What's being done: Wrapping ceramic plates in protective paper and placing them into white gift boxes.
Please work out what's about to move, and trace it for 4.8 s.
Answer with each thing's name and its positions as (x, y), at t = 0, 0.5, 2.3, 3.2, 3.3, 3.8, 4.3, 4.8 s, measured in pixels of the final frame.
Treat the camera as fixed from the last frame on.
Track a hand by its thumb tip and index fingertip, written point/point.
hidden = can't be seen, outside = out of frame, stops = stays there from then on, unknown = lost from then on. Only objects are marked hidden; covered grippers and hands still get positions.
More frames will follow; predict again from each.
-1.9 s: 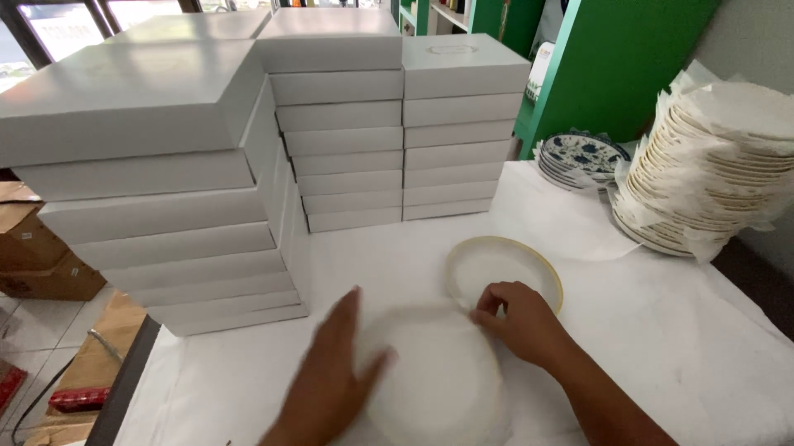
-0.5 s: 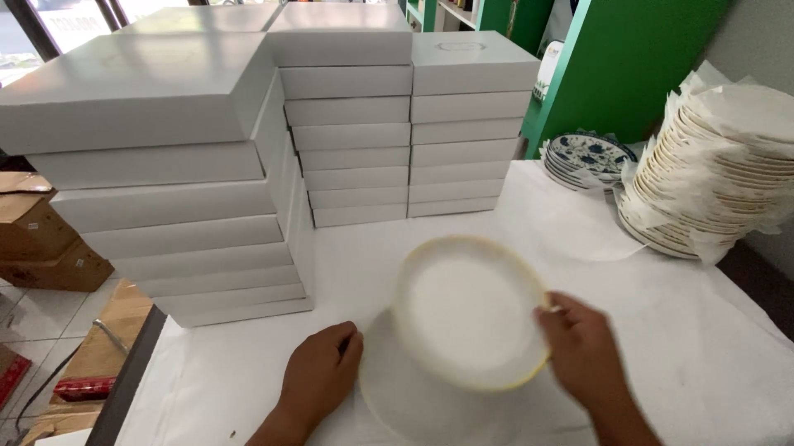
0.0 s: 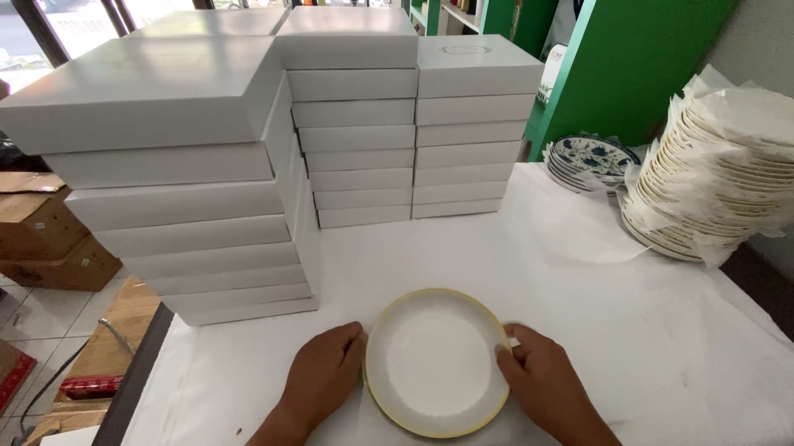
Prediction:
yellow-rimmed white plate: (438, 362) (436, 366) (423, 355) stops
white gift box with emblem: hidden hidden outside (484, 199) (526, 154) (417, 248) (408, 262) (407, 272)
left hand: (360, 335)/(347, 363) (370, 346)/(349, 370) outside (342, 343)/(329, 317) (372, 310)/(297, 241) (406, 277)/(366, 213) (384, 278)/(356, 246) (381, 291)/(358, 252)
right hand: (500, 347)/(486, 344) (491, 346)/(479, 361) unknown

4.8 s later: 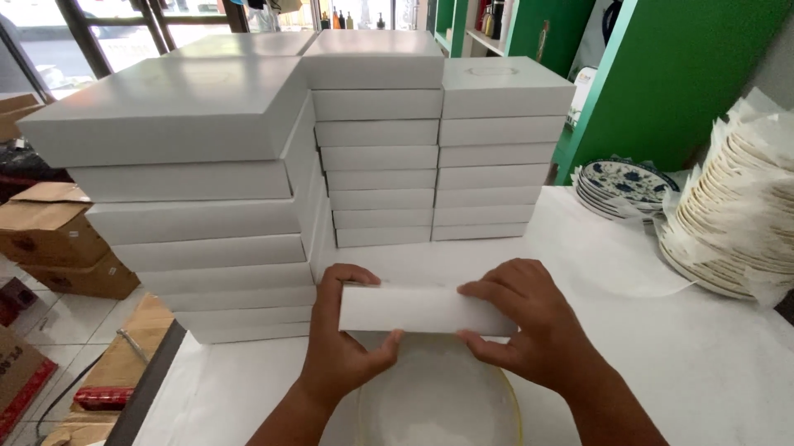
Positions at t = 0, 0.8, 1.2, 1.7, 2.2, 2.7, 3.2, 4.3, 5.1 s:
yellow-rimmed white plate: (439, 396) (439, 396) (439, 396) (439, 396) (439, 396) (439, 396) (439, 396) (439, 396) (489, 397)
white gift box with emblem: (424, 310) (421, 317) (416, 302) (434, 304) (432, 299) (431, 294) (438, 296) (445, 262) (459, 279)
left hand: (395, 331)/(371, 286) (416, 354)/(381, 285) (405, 331)/(382, 281) (387, 294)/(377, 323) (381, 291)/(386, 315) (368, 285)/(373, 313) (397, 311)/(362, 273) (375, 320)/(407, 281) (401, 339)/(429, 313)
right hand: (458, 333)/(463, 294) (449, 341)/(459, 303) (465, 321)/(456, 296) (487, 296)/(480, 260) (478, 313)/(490, 246) (514, 289)/(500, 263) (513, 289)/(494, 289) (573, 317)/(589, 338) (545, 378)/(560, 386)

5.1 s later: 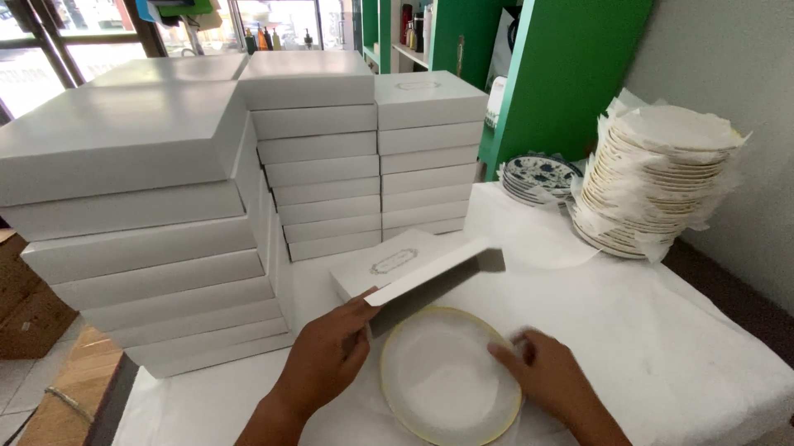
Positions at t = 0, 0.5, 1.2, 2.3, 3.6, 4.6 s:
yellow-rimmed white plate: (449, 375) (467, 382) (529, 361) hidden hidden hidden
yellow-rimmed white plate: hidden hidden hidden hidden (422, 311) (388, 279)
white gift box with emblem: (409, 273) (411, 273) (444, 298) (461, 342) (419, 297) (398, 300)
left hand: (365, 334)/(386, 306) (371, 335)/(393, 322) (431, 392)/(443, 376) (404, 336)/(398, 314) (346, 319)/(387, 354) (349, 321)/(309, 277)
right hand: (493, 348)/(507, 353) (528, 392)/(534, 368) (567, 384)/(565, 374) (556, 373)/(540, 340) (439, 318)/(453, 228) (424, 305)/(479, 243)

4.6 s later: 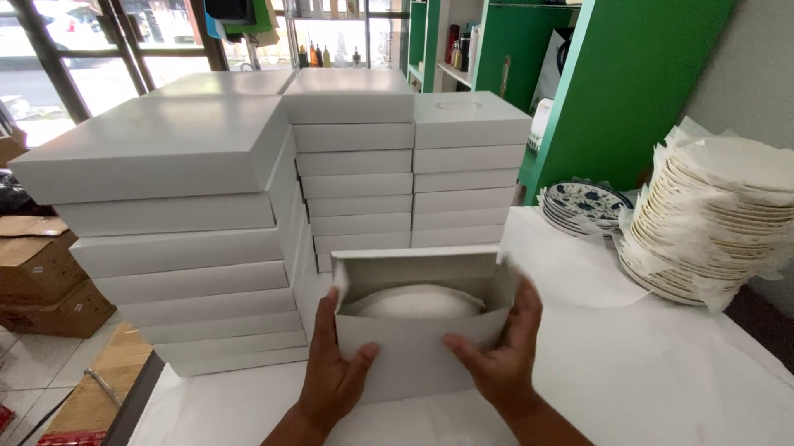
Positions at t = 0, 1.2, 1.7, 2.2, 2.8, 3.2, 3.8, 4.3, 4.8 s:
white gift box with emblem: (422, 328) (423, 340) (421, 342) (424, 345) (416, 343) (432, 345) (502, 276) (543, 234) (499, 70)
left hand: (369, 345)/(333, 294) (333, 339)/(340, 324) (354, 349)/(344, 337) (397, 362)/(378, 343) (393, 356)/(384, 357) (394, 353)/(382, 349) outside/(406, 426) (472, 425)/(464, 385) (461, 375)/(436, 389)
right hand: (449, 338)/(514, 277) (515, 319)/(513, 311) (506, 327)/(503, 314) (468, 338)/(465, 338) (424, 351)/(417, 351) (499, 352)/(505, 329) unknown

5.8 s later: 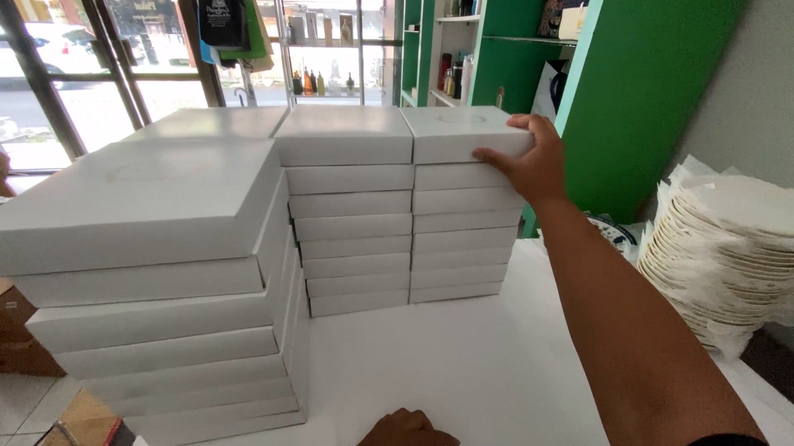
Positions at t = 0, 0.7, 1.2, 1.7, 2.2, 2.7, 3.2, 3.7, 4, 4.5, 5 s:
yellow-rimmed white plate: hidden hidden hidden hidden hidden hidden (742, 211) (761, 158) (601, 323) outside outside
translucent protective paper sheet: (742, 204) (742, 204) (742, 204) (742, 190) (747, 193) (741, 186) (735, 198) (750, 146) (598, 316) outside outside
left hand: outside/(457, 443) outside/(446, 441) (415, 444)/(438, 428) (417, 443)/(437, 428) outside/(443, 430) outside/(443, 430) (426, 445)/(443, 429) outside/(441, 426) (403, 401)/(426, 392) (393, 419)/(414, 435) (381, 419)/outside
right hand: (477, 149)/(509, 123) (545, 167)/(570, 143) (722, 214)/(736, 225) (759, 200)/(768, 204) (731, 231)/(738, 227) (763, 203)/(769, 210) (735, 224)/(756, 197) (772, 203)/(790, 174) (650, 416)/(631, 392) outside unknown

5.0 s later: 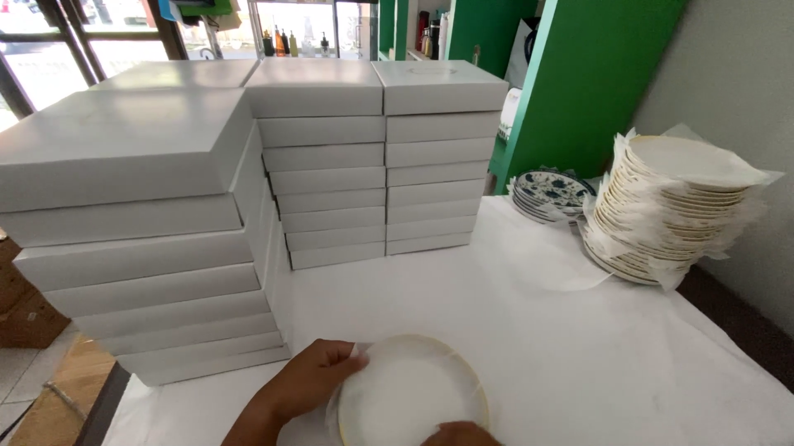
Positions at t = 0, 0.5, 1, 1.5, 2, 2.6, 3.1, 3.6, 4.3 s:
yellow-rimmed white plate: (413, 396) (411, 404) (411, 406) (411, 404) (403, 398) (471, 347) (572, 385) (550, 388) (557, 380)
translucent protective paper sheet: (411, 393) (594, 244) (570, 269) (555, 267) stops
translucent protective paper sheet: hidden hidden hidden hidden hidden (413, 439) (416, 419) (405, 339) (401, 364)
left hand: (358, 355)/(375, 379) (358, 372)/(385, 356) (360, 370)/(383, 360) (364, 357)/(363, 360) (362, 344)/(360, 347) (378, 369)/(387, 347) (376, 373)/(392, 350) (323, 315)/(328, 315) (362, 343)/(364, 349)

